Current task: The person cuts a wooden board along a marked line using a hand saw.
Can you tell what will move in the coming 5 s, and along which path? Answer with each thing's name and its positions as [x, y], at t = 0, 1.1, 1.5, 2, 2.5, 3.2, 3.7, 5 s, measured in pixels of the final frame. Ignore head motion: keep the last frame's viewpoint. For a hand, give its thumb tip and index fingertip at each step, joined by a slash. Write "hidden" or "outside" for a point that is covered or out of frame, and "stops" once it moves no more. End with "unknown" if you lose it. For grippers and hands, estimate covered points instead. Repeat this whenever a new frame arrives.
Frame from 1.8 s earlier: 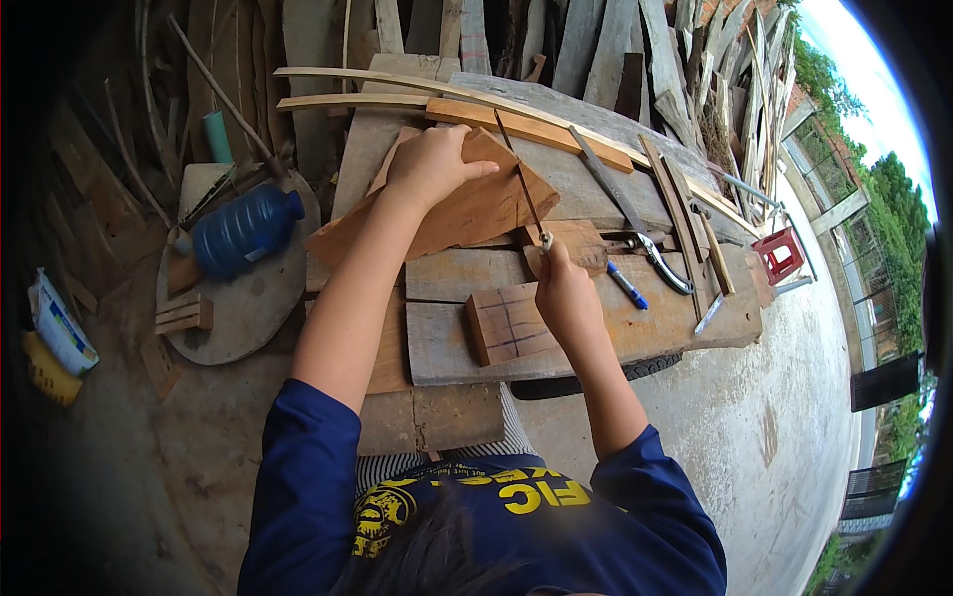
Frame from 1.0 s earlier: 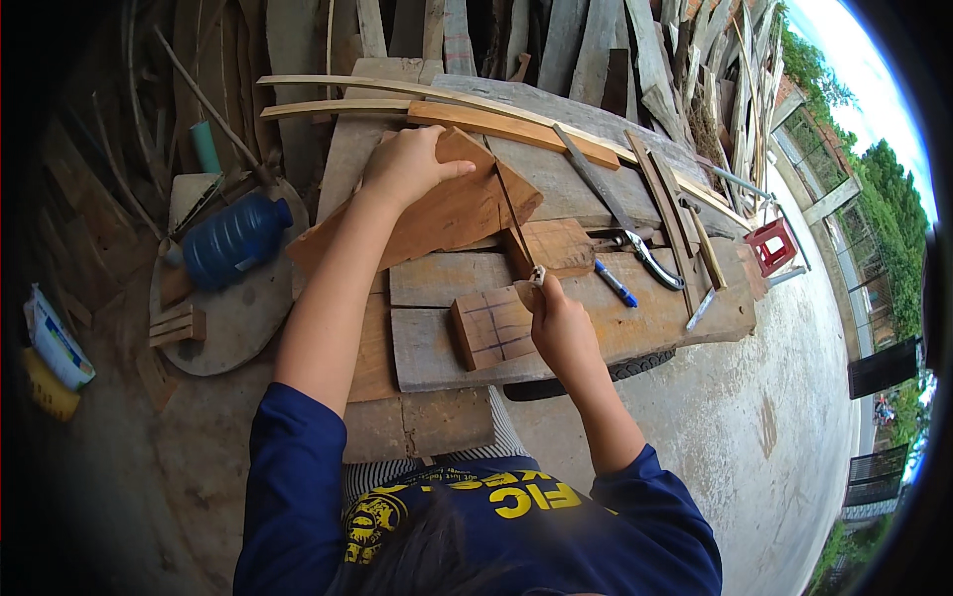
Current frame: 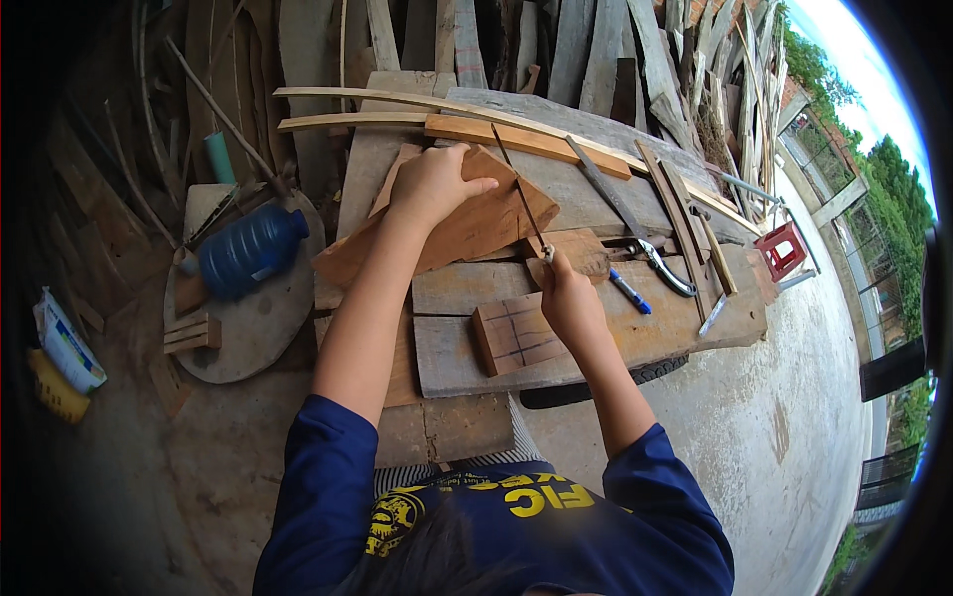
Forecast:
hacksaw blade with cloth-wrapped handle: [538, 231] [532, 205] [545, 289] [582, 255] [550, 279] [522, 201] [565, 247] [536, 244]
left hand: [493, 185]/[462, 153] [507, 200]/[477, 164] [493, 187]/[465, 155] [487, 178]/[458, 153] [486, 179]/[456, 154] [489, 183]/[459, 154] [485, 179]/[450, 146] [499, 197]/[461, 159]
right hand: [547, 273]/[553, 270] [541, 259]/[547, 255] [553, 331]/[559, 330] [593, 295]/[597, 295] [559, 322]/[564, 320] [534, 245]/[540, 244] [576, 287]/[578, 283] [543, 288]/[548, 287]

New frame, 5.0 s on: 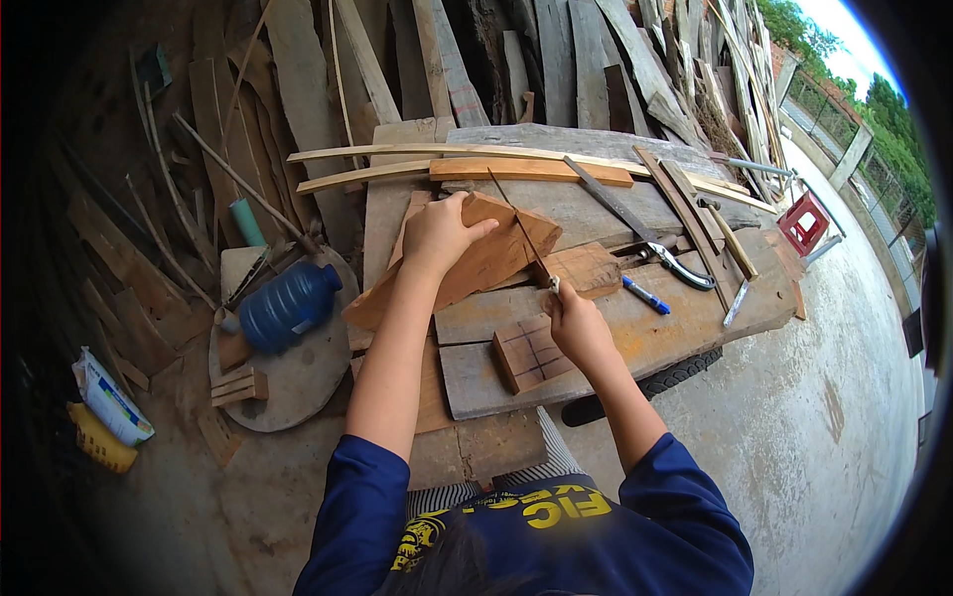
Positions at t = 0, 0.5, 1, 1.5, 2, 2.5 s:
hacksaw blade with cloth-wrapped handle: [543, 264] [556, 293] [559, 288] [564, 313] [595, 342] [608, 341]
left hand: [498, 226]/[460, 197] [501, 225]/[463, 195] [490, 223]/[453, 191] [487, 215]/[455, 189] stops
right hand: [556, 303]/[562, 302] [565, 328]/[569, 325] [568, 318]/[571, 312] [573, 346]/[578, 344] [589, 385]/[590, 384] [608, 388]/[608, 387]

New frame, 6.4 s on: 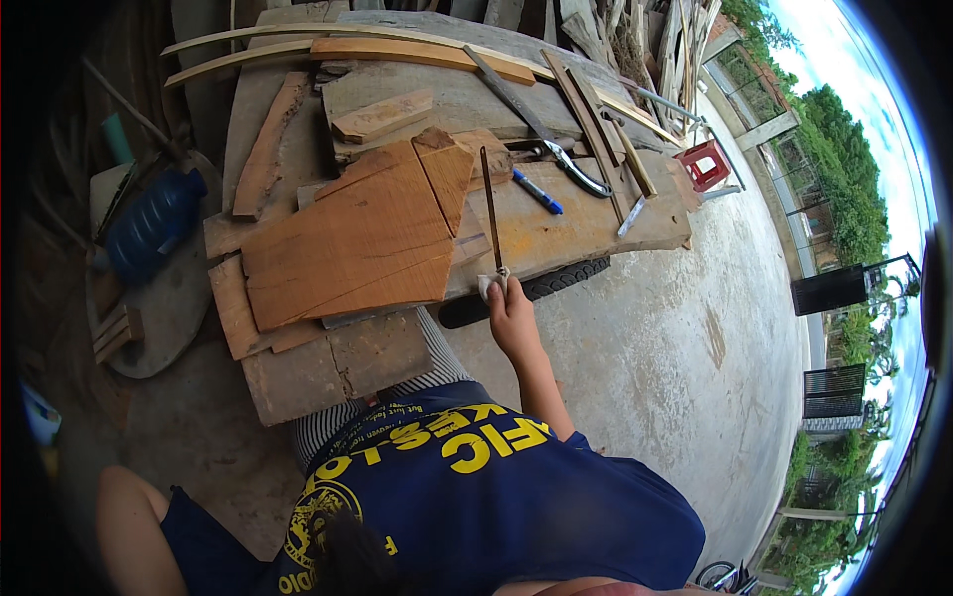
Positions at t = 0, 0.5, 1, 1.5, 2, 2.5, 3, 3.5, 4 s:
wide reddish-brown wooden board: [362, 238] [362, 238] [362, 238] [348, 239] [359, 229] [383, 324] [385, 336] [369, 335] [345, 334]
hacksaw blade with cloth-wrapped handle: [496, 246] [466, 254] [445, 269] [447, 271] [468, 265] [473, 310] [486, 326] [491, 353] [486, 369]
right hand: [493, 284]/[500, 291] [478, 296]/[485, 296] [455, 321]/[468, 320] [453, 320]/[464, 319] [460, 319]/[467, 304] [483, 392]/[489, 382] [489, 410]/[503, 405] [492, 418]/[494, 406] [493, 421]/[489, 414]

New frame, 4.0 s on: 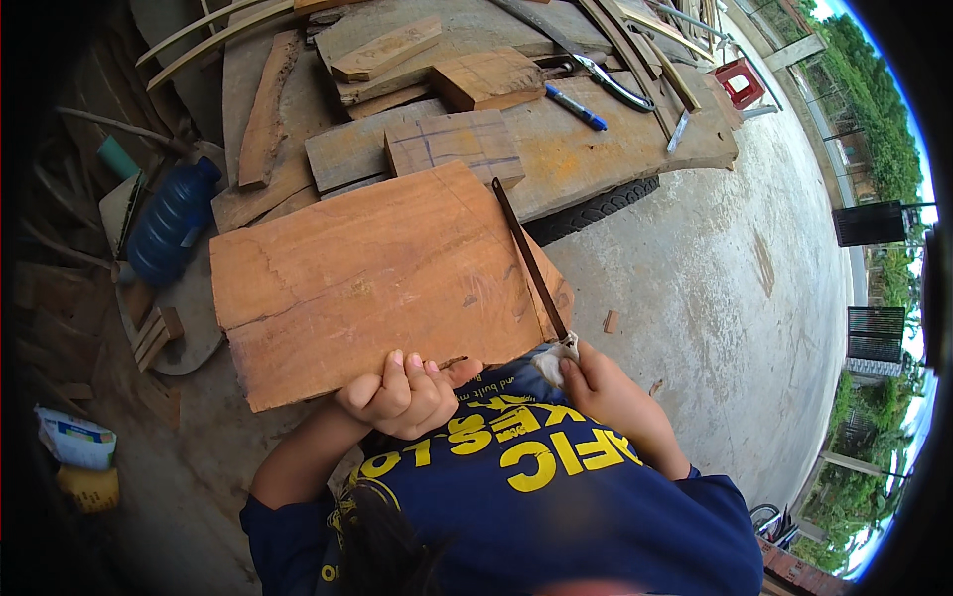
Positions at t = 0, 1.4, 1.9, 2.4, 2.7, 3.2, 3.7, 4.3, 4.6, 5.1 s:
wide reddish-brown wooden board: [387, 283] [394, 282] [398, 280] [451, 143] [415, 130] [396, 133] [410, 158] [427, 155] stops
hacksaw blade with cloth-wrapped handle: [549, 305] [571, 296] [572, 295] [613, 200] [549, 184] [534, 216] [540, 187] [555, 178] [559, 195] [567, 199]
left hand: [466, 369]/[420, 374] [489, 364]/[443, 376] [497, 360]/[445, 371] [419, 126]/[354, 186] [333, 103]/[311, 137] [376, 101]/[341, 128] [419, 53]/[398, 92] [464, 74]/[424, 107] stops
right hand: [563, 363]/[557, 356] [594, 353]/[589, 363] [595, 349]/[590, 365] [605, 294]/[597, 283] [562, 275]/[571, 257] [557, 287]/[566, 268] [558, 239]/[564, 235] [571, 218]/[572, 221] [577, 240]/[580, 243] [583, 237]/[585, 240]

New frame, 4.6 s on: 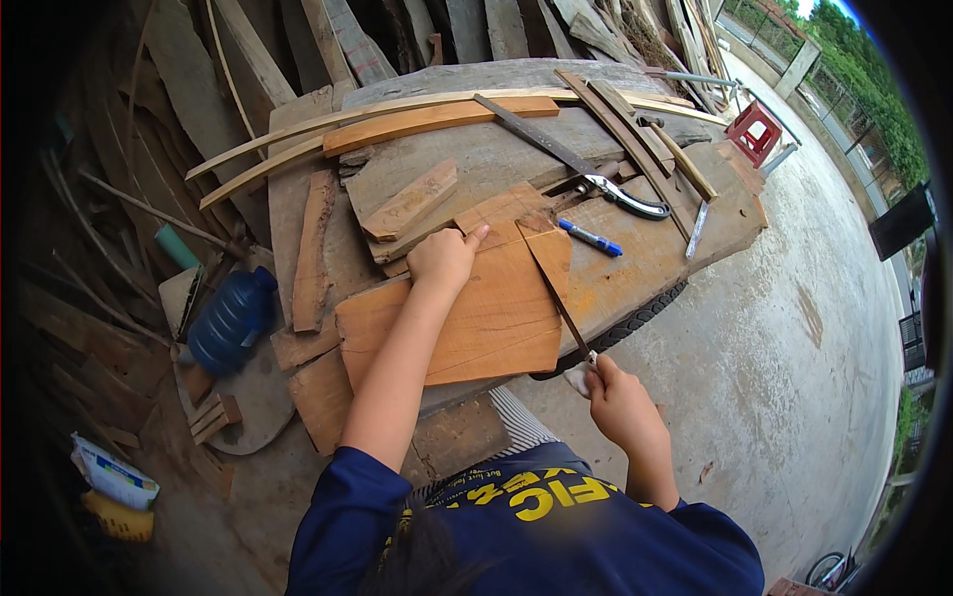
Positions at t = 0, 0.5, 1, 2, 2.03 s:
hacksaw blade with cloth-wrapped handle: [576, 334] [585, 336] [585, 335] [598, 332] [598, 330]
right hand: [594, 376]/[598, 376] [600, 372]/[604, 372] [613, 395]/[618, 351] [682, 363]/[645, 388] [680, 363]/[643, 387]

